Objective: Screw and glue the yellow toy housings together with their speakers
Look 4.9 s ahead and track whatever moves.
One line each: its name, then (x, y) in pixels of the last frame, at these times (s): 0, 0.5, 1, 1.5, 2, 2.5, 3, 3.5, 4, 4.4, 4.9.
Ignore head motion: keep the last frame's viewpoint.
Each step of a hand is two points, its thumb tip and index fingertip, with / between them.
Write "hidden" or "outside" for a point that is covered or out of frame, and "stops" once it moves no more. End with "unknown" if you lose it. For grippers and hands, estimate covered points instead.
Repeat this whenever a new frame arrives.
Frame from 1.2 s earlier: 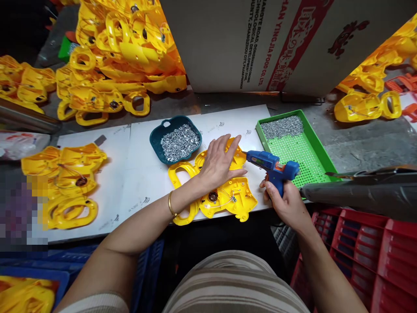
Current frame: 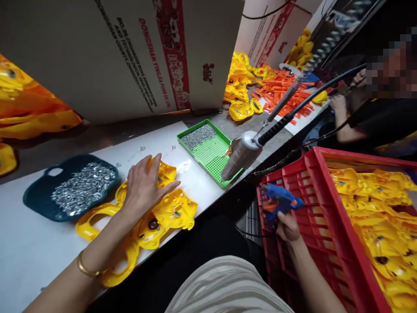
blue hot glue gun: (281, 199) (269, 185) (254, 169) stops
yellow toy housing: (156, 224) (156, 224) (156, 224) (154, 234) (156, 231) (160, 228) (160, 231) (153, 241) (148, 265) (152, 235) (149, 234)
yellow toy housing: (134, 193) (134, 193) (134, 193) (134, 193) (134, 193) (134, 193) (134, 193) (134, 193) (134, 193) (134, 193) (144, 194)
left hand: (179, 181)/(165, 153) (170, 217)/(146, 190) (168, 242)/(135, 223) (165, 248)/(137, 231) (167, 219)/(170, 210) (183, 204)/(184, 206) (188, 204)/(188, 207) (185, 216)/(187, 217) (182, 239)/(174, 221) (183, 213)/(177, 195) (130, 230)/(132, 226)

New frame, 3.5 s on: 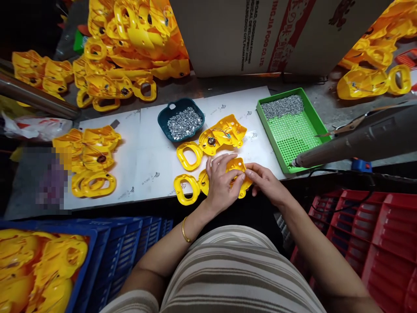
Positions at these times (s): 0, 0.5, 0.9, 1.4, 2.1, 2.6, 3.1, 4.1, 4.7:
yellow toy housing: (215, 180) (211, 193) (215, 176) stops
yellow toy housing: (215, 139) (215, 139) (215, 139) (216, 143) (217, 139) (217, 140) (216, 142) (217, 133) (205, 159)
left hand: (243, 175)/(243, 177) (240, 191)/(237, 173) (243, 171)/(242, 155) (203, 163)/(204, 161) (235, 123)/(234, 125) (238, 129)/(236, 132) (239, 130)/(236, 133) (238, 123)/(237, 125) (225, 161)/(226, 143)
right hand: (244, 171)/(240, 171) (239, 188)/(236, 183) (241, 167)/(241, 160) (203, 127)/(206, 129) (236, 117)/(239, 123) (248, 130)/(242, 124) (245, 132)/(239, 126) (236, 115)/(234, 115) (226, 162)/(215, 144)

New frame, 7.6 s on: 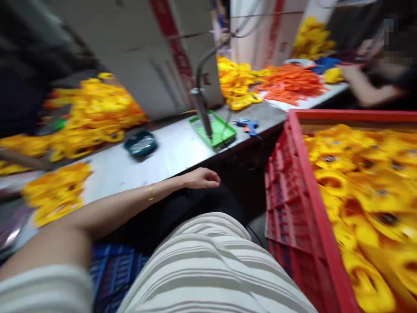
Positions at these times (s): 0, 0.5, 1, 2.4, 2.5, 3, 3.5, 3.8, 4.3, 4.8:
yellow toy housing: (67, 190) (67, 190) (67, 190) (180, 148) (181, 148) (176, 143) (176, 143) (176, 143) (185, 149) (186, 145)
yellow toy housing: (42, 195) (42, 195) (44, 204) (152, 157) (151, 153) (147, 149) stops
small round speaker: (67, 158) (67, 158) (67, 158) (67, 158) (180, 149) (176, 149) (173, 145) (175, 147) (176, 155) (172, 154)
left hand: (218, 186)/(217, 186) (138, 166)/(145, 166) (57, 200)/(25, 204) (157, 168)/(152, 162) (161, 165)/(158, 160) (179, 155)/(181, 152) (170, 139)/(175, 149) (168, 144)/(171, 151) (183, 147)/(183, 149) (184, 145)/(183, 149)

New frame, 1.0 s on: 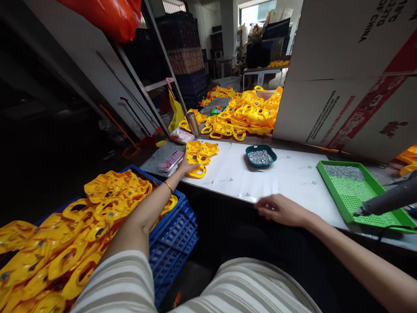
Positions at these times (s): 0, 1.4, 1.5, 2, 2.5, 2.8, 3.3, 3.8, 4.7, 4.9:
yellow toy housing: (204, 157) (313, 189) (313, 189) (320, 186) (320, 186) (320, 186) (315, 193) (323, 191) (321, 192) (318, 193)
yellow toy housing: (194, 156) (281, 179) (285, 177) (289, 174) stops
small round speaker: (266, 139) (266, 139) (331, 179) (329, 176) (334, 173) (336, 177) (328, 189) (325, 189) (320, 190) (317, 192)
left hand: (203, 162)/(191, 153) (276, 191)/(274, 181) (283, 192)/(282, 184) (309, 198)/(311, 194) (324, 182)/(313, 191) (310, 181)/(305, 188) (313, 188)/(309, 188) (320, 190)/(312, 190) (314, 205)/(314, 183) (311, 204)/(311, 181)

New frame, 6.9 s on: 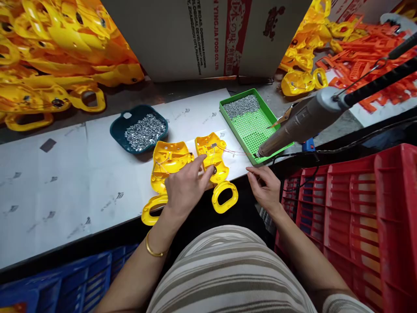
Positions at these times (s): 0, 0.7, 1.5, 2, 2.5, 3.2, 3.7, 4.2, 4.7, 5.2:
yellow toy housing: (215, 166) (215, 166) (212, 167) (215, 166) (213, 164) (218, 152) stops
yellow toy housing: (167, 177) (167, 177) (167, 177) (167, 177) (167, 177) (174, 180) (185, 183) (180, 182) stops
small round speaker: (169, 186) (169, 186) (169, 186) (169, 186) (169, 186) (169, 186) (188, 187) (179, 198) (178, 199) (175, 196)
left hand: (210, 167)/(204, 157) (228, 161)/(224, 167) (218, 196)/(211, 190) (216, 196)/(216, 191) (216, 191)/(216, 194) (169, 199)/(159, 189) (185, 201)/(180, 200) (181, 194)/(186, 191) (180, 192)/(182, 190) (174, 191)/(177, 188)
right hand: (250, 175)/(246, 170) (244, 168)/(239, 159) (221, 180)/(217, 180) (219, 182)/(218, 181) (220, 189)/(215, 178) (204, 186)/(198, 182) (191, 185)/(192, 182) (191, 197)/(184, 197) (182, 198)/(182, 192) (182, 200)/(184, 190)

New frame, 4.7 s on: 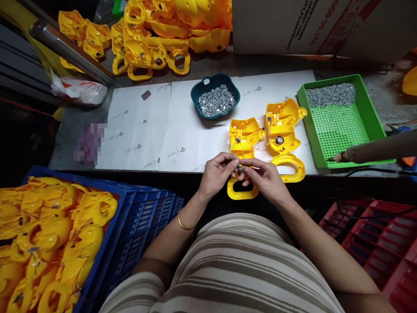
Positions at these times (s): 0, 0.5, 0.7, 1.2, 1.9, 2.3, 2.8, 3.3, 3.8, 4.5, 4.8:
yellow toy housing: (243, 152) (243, 152) (243, 152) (243, 153) (243, 151) (240, 147) (238, 149) (233, 147) (232, 151) (231, 147) (228, 148)
small round speaker: (239, 168) (238, 163) (239, 164) (241, 156) (241, 155) (237, 152) (235, 153) (230, 151) stops
left hand: (241, 162)/(237, 162) (236, 158)/(233, 158) (235, 158)/(233, 158) (237, 164)/(231, 141) (241, 160)/(229, 134) (237, 156)/(227, 130) (236, 158)/(226, 130) (230, 155)/(223, 127) (233, 155)/(220, 131) (231, 145)/(235, 144) (211, 134)/(215, 133)
right hand: (241, 168)/(236, 164) (240, 170)/(240, 162) (242, 167)/(241, 162) (243, 159)/(243, 154) (246, 159)/(245, 154) (241, 154)/(241, 155) (239, 155)/(238, 155) (234, 154)/(235, 153) (264, 135)/(260, 132) (248, 122)/(242, 119) (239, 134)/(239, 135)

